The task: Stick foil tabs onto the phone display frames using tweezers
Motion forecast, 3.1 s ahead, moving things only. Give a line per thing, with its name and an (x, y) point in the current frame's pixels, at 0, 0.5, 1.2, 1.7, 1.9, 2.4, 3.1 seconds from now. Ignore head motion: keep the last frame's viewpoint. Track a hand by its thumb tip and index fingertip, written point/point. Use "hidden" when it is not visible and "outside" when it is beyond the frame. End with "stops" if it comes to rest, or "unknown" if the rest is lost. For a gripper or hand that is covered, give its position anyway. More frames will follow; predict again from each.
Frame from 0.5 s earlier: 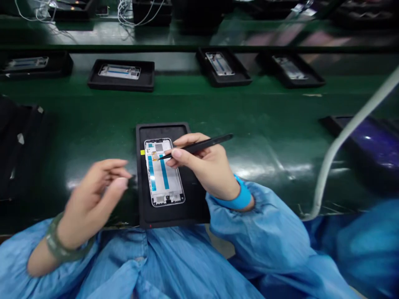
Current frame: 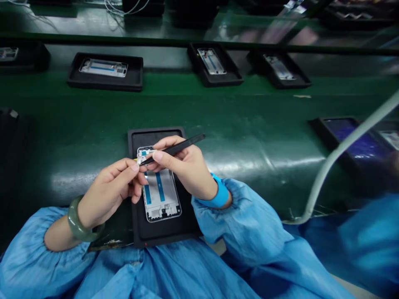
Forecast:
black tweezers: (173, 149) (169, 150) (177, 139) (171, 135) stops
small silver foil tab: (139, 161) (138, 164) (146, 158) (149, 149) stops
left hand: (143, 164)/(142, 175) (144, 169)/(139, 177) (153, 179)/(147, 190) (141, 166)/(143, 156) (142, 166)/(143, 158) (142, 166)/(144, 157) (142, 166)/(149, 156)
right hand: (152, 153)/(155, 148) (148, 153)/(153, 149) (156, 144)/(160, 142) (152, 142)/(157, 140) (152, 143)/(157, 142) (152, 143)/(156, 143) (154, 140)/(158, 140)

